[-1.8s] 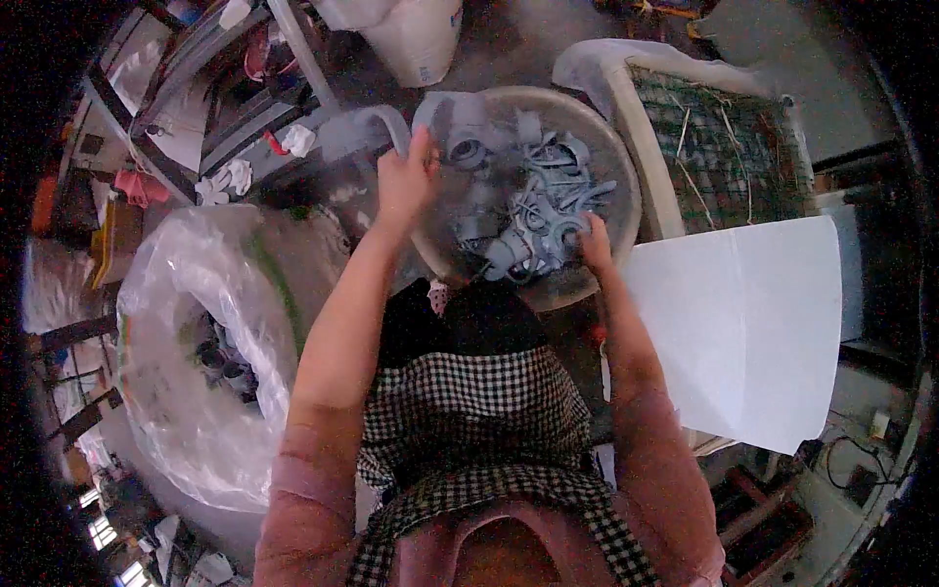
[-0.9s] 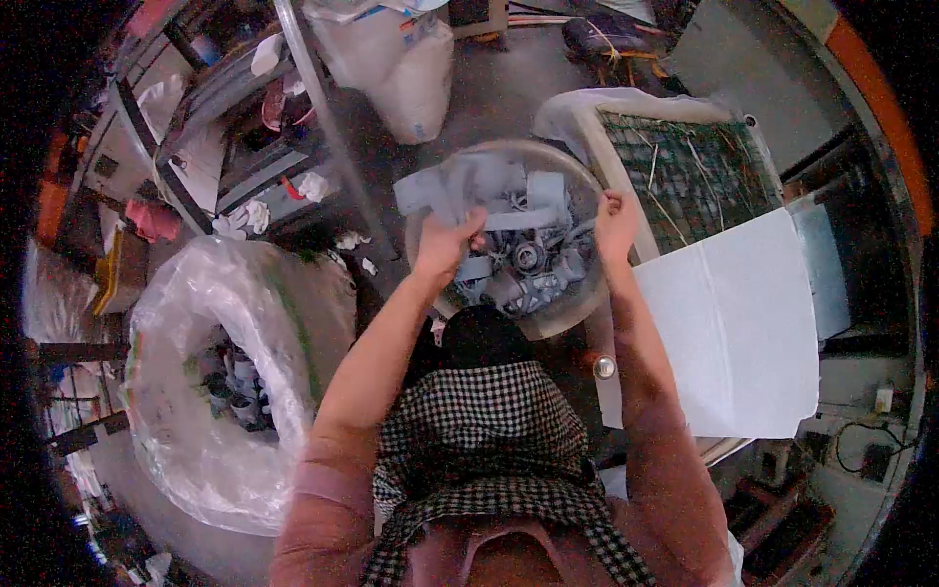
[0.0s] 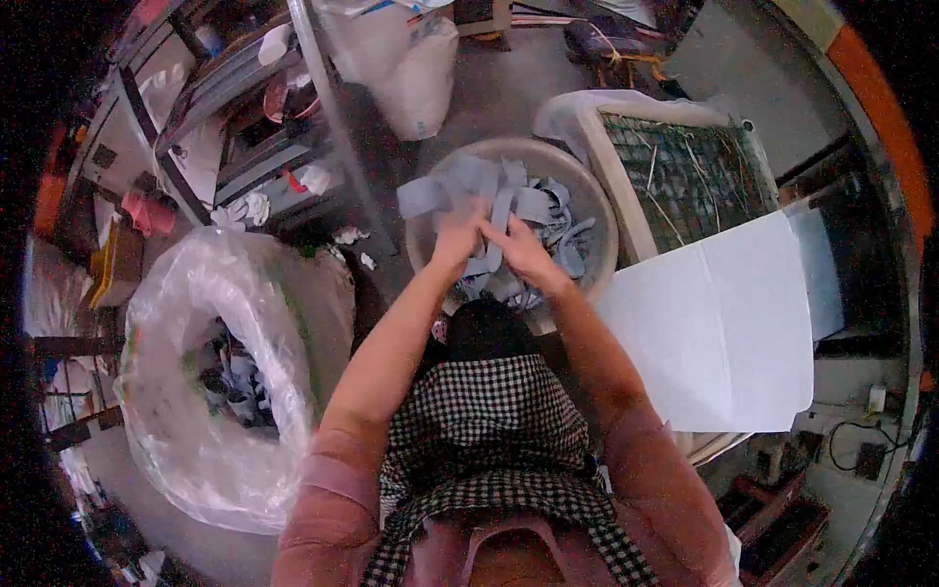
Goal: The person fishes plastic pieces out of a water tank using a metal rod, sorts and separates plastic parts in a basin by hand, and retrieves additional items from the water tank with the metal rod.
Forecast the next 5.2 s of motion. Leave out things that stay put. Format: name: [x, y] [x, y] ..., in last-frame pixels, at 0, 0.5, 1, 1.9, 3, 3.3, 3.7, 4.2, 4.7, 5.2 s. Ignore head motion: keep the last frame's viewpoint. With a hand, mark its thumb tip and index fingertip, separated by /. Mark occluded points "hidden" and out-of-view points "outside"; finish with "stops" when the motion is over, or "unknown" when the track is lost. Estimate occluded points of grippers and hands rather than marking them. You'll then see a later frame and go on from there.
bunch of gray plastic parts: [452, 191] [430, 189] [432, 189] [444, 204] [447, 185] [449, 183] [445, 184] [419, 193] [273, 257] [166, 369]
gray plastic handle with ring: [511, 191] [555, 199] [560, 196] [523, 195] [551, 172] [532, 180] [512, 185] [516, 175] hidden hidden
left hand: [485, 197]/[487, 210] [447, 182]/[456, 214] [452, 183]/[454, 217] [489, 202]/[500, 209] [459, 194]/[447, 174] [457, 187]/[446, 170] [468, 193]/[450, 166] [442, 185]/[429, 171] [326, 269]/[305, 236] [156, 373]/[147, 370]
right hand: [484, 225]/[479, 214] [515, 209]/[511, 209] [508, 215]/[507, 216] [488, 229]/[496, 216] [544, 189]/[549, 215] [514, 208]/[516, 230] [482, 226]/[482, 222] [484, 218]/[487, 230] [369, 306]/[369, 268] [560, 220]/[563, 219]

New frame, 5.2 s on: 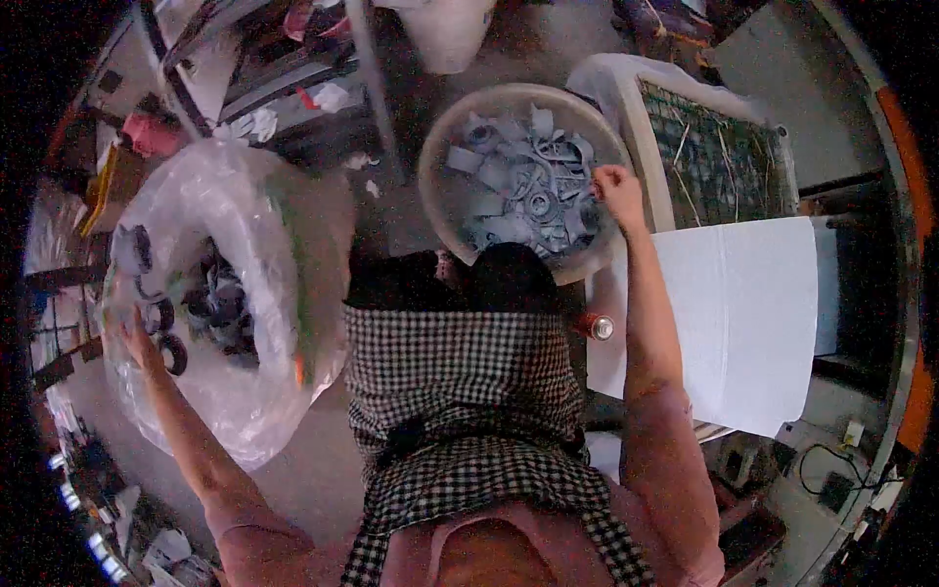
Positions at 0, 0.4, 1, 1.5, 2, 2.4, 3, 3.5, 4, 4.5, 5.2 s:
bunch of gray plastic parts: hidden [499, 228] [526, 174] [556, 132] [552, 142] [542, 151] [512, 112] [486, 109] [512, 104] [522, 112] [524, 123]
gray plastic handle with ring: hidden hidden hidden hidden hidden hidden hidden hidden [583, 142] [582, 146] [565, 170]
left hand: [136, 299]/[127, 296] [424, 203]/[424, 190] [497, 227]/[497, 197] [548, 178]/[552, 162] [559, 175]/[546, 174] [555, 186]/[539, 185] [524, 125]/[512, 146] [490, 115]/[489, 140] [530, 153]/[519, 147] [551, 164]/[541, 159] [552, 180]/[542, 169]
right hand: [593, 173]/[595, 172] [508, 246]/[523, 214] [549, 190]/[544, 184] [602, 137]/[581, 131] [586, 173]/[601, 150] [560, 179]/[575, 161] [558, 189]/[567, 176] [520, 213]/[521, 189] [605, 146]/[591, 149] [598, 163]/[620, 136] [565, 183]/[572, 162]

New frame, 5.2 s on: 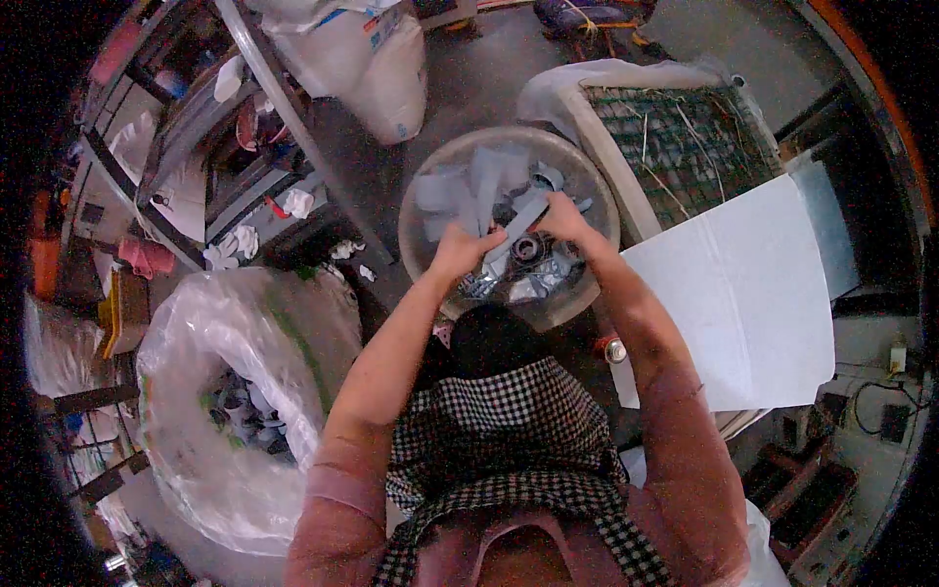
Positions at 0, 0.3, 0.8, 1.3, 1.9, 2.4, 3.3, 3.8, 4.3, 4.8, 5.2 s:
bunch of gray plastic parts: [462, 191] [469, 199] [476, 200] [411, 219] [231, 360] [458, 282] [444, 254] [354, 283] [343, 292] [201, 418] [186, 412]
gray plastic handle with ring: [525, 216] [522, 228] [517, 196] [583, 204] [865, 220] [592, 229] [580, 208] [581, 216] [546, 212] [325, 388] [214, 369]
left hand: [505, 238]/[494, 229] [502, 226]/[510, 226] [522, 240]/[511, 251] [439, 219]/[445, 239] [238, 371]/[246, 357] [515, 322]/[529, 298] [515, 277]/[515, 242] [421, 269]/[407, 232] [412, 288]/[401, 249] [248, 398]/[232, 382] [214, 415]/[200, 407]
right hand: [527, 229]/[530, 204] [529, 224]/[534, 203] [530, 216]/[530, 161] [600, 210]/[614, 187] [865, 240]/[861, 232] [597, 231]/[609, 190] [591, 248]/[590, 242] [624, 243]/[590, 263] [556, 263]/[556, 249] [300, 434]/[303, 418] [220, 413]/[209, 402]

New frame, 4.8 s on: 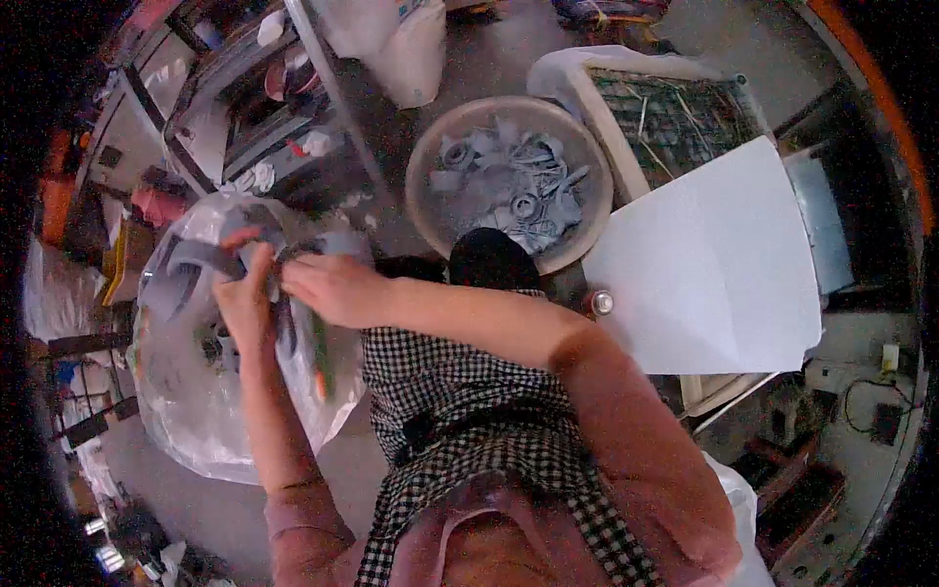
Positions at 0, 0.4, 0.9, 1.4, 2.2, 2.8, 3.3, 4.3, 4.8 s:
bunch of gray plastic parts: [205, 264] [188, 280] hidden hidden hidden hidden hidden hidden hidden
gray plastic handle with ring: [330, 247] [232, 224] hidden hidden hidden hidden hidden hidden hidden
bunch of gray plastic parts: hidden hidden hidden hidden [458, 156] [510, 143] [502, 129] [483, 158] [457, 120]
left hand: [257, 250]/[245, 236] [215, 285]/[203, 280] [215, 252]/[199, 243] [448, 211]/[454, 208] [485, 179]/[479, 191] [501, 155]/[502, 166] [531, 184]/[515, 174] [492, 180]/[477, 182] [465, 124]/[463, 140]
right hand: [296, 288]/[302, 276] [224, 266]/[217, 254] [515, 187]/[520, 183] [508, 198]/[508, 190] [557, 203]/[566, 194] [559, 140]/[549, 138] [500, 132]/[516, 109] [539, 243]/[543, 239] [540, 185]/[544, 179]

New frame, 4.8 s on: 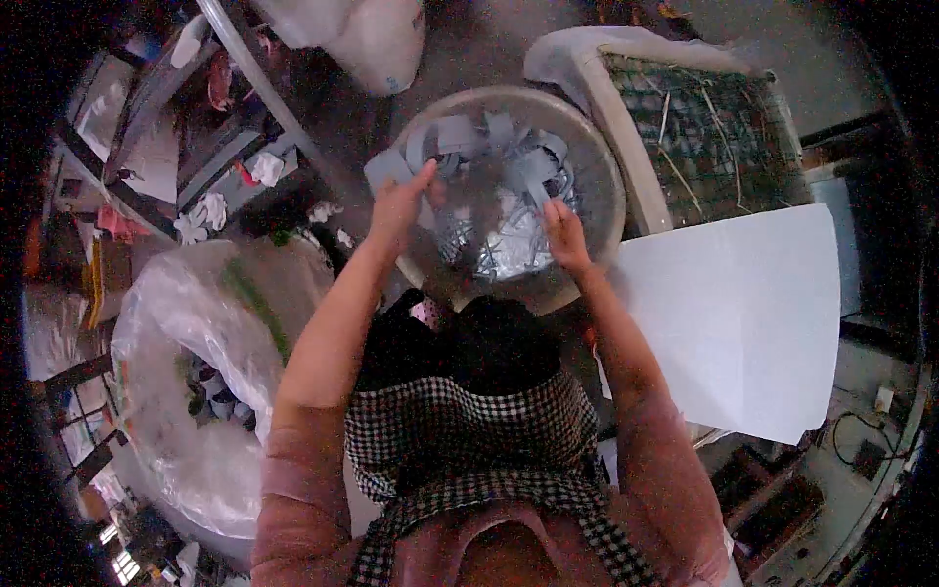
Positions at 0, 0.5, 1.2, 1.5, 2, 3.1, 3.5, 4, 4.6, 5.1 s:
bunch of gray plastic parts: [425, 154] [451, 161] [463, 139] [447, 154] [108, 370] hidden hidden hidden hidden hidden
white foam board: [734, 320] [734, 320] [734, 320] [734, 320] [734, 320] [727, 318] [724, 328] [708, 384] stops
long metal rod: hidden hidden hidden hidden hidden hidden [745, 504] [756, 435] [786, 442] [759, 527]
left hand: [437, 165]/[436, 180] [497, 201]/[488, 200] [501, 233]/[493, 197] [480, 215]/[470, 180] [132, 368]/[128, 371] [163, 443]/[157, 416] [712, 492]/[776, 490] [740, 469]/[749, 466] [751, 453]/[763, 452] [756, 454]/[765, 456]
right hand: [538, 219]/[542, 208] [510, 200]/[502, 187] [520, 187]/[534, 147] [535, 196]/[547, 150] [581, 235]/[587, 224] [798, 451]/[822, 462] [771, 483]/[789, 457] [716, 447]/[717, 449] [773, 466]/[770, 466] [753, 584]/[756, 579]

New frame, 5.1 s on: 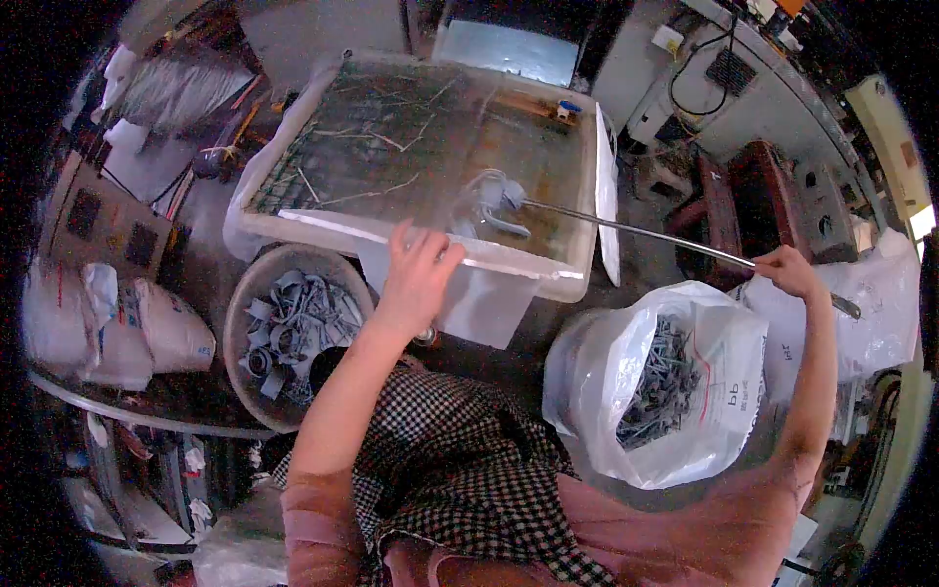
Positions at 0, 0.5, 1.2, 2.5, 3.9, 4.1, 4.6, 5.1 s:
white foam board: [448, 267] [436, 272] [435, 264] [433, 266] [422, 255] [417, 249] [413, 243] [421, 256]
long metal rod: [682, 244] [637, 235] [596, 194] [573, 208] [516, 165] [499, 163] [484, 150] [628, 178]
gray molded plastic handle pair: [493, 203] [492, 202] [476, 186] hidden hidden hidden hidden hidden
left hand: [444, 264]/[456, 253] [433, 270]/[445, 257] [427, 270]/[440, 255] [431, 277]/[440, 265] [429, 272]/[437, 256] [425, 274]/[432, 259] [433, 268]/[441, 253] [416, 269]/[427, 254]
right hand: [758, 269]/[757, 262] [687, 254]/[685, 249] [647, 210]/[646, 204] [651, 238]/[648, 232] [555, 193]/[557, 190] [530, 184]/[533, 182] [501, 163]/[500, 156] [692, 185]/[693, 178]

